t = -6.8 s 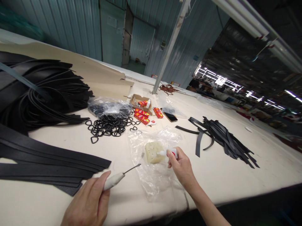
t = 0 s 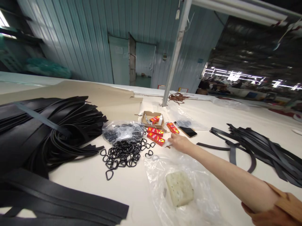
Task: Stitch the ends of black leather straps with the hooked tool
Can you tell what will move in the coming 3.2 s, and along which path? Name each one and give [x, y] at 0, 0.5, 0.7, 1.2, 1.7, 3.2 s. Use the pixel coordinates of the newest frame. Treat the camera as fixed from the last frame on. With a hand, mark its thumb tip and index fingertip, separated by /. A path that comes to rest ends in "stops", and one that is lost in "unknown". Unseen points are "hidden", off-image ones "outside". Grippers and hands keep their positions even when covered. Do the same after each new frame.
translucent white glue bottle: [168, 143] [185, 137] [198, 154] outside outside outside
right hand: [170, 145]/[170, 142] [178, 138]/[179, 137] [184, 148]/[188, 150] [217, 223]/[219, 221] [207, 215]/[219, 225] [214, 217]/outside

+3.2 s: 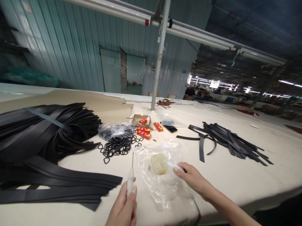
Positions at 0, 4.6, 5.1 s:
white-handled hooked tool: [131, 181] [150, 166] [150, 166]
right hand: [175, 167]/[181, 175] [153, 128]/[154, 126] [154, 128]/[156, 127]

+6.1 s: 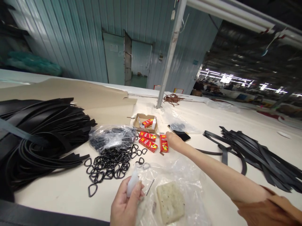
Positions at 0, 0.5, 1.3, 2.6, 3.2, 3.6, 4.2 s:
translucent white glue bottle: [133, 183] [146, 203] hidden hidden outside outside outside
left hand: [142, 180]/[139, 179] [154, 205]/[154, 200] unknown
right hand: [164, 139]/[165, 137] [173, 176]/[176, 185] unknown

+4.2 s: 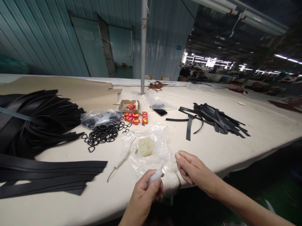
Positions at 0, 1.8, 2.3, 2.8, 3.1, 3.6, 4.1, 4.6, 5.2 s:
translucent white glue bottle: [156, 176] hidden hidden [129, 161] [121, 158] [136, 170] [152, 160] [154, 151] [154, 151]
right hand: [174, 153]/[182, 168] [145, 117]/[147, 115] [147, 116]/[149, 115] [141, 116]/[145, 114] [131, 134]/[134, 135] [136, 170]/[139, 176] [148, 151]/[155, 161] [148, 145]/[154, 158] [145, 142]/[153, 157]

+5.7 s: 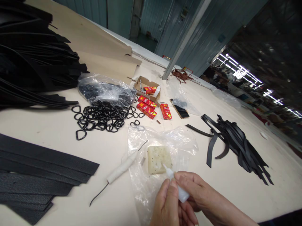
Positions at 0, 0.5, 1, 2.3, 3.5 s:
translucent white glue bottle: [178, 187] [178, 187] [178, 187] [182, 193] [177, 189]
left hand: [174, 176]/[180, 183] [174, 175]/[182, 182] [173, 176]/[180, 183] [180, 182]/[185, 196] [176, 178]/[181, 187]
right hand: [172, 172]/[175, 200] [173, 170]/[176, 204] [172, 170]/[180, 206] [182, 181]/[178, 204] [175, 176]/[179, 202]

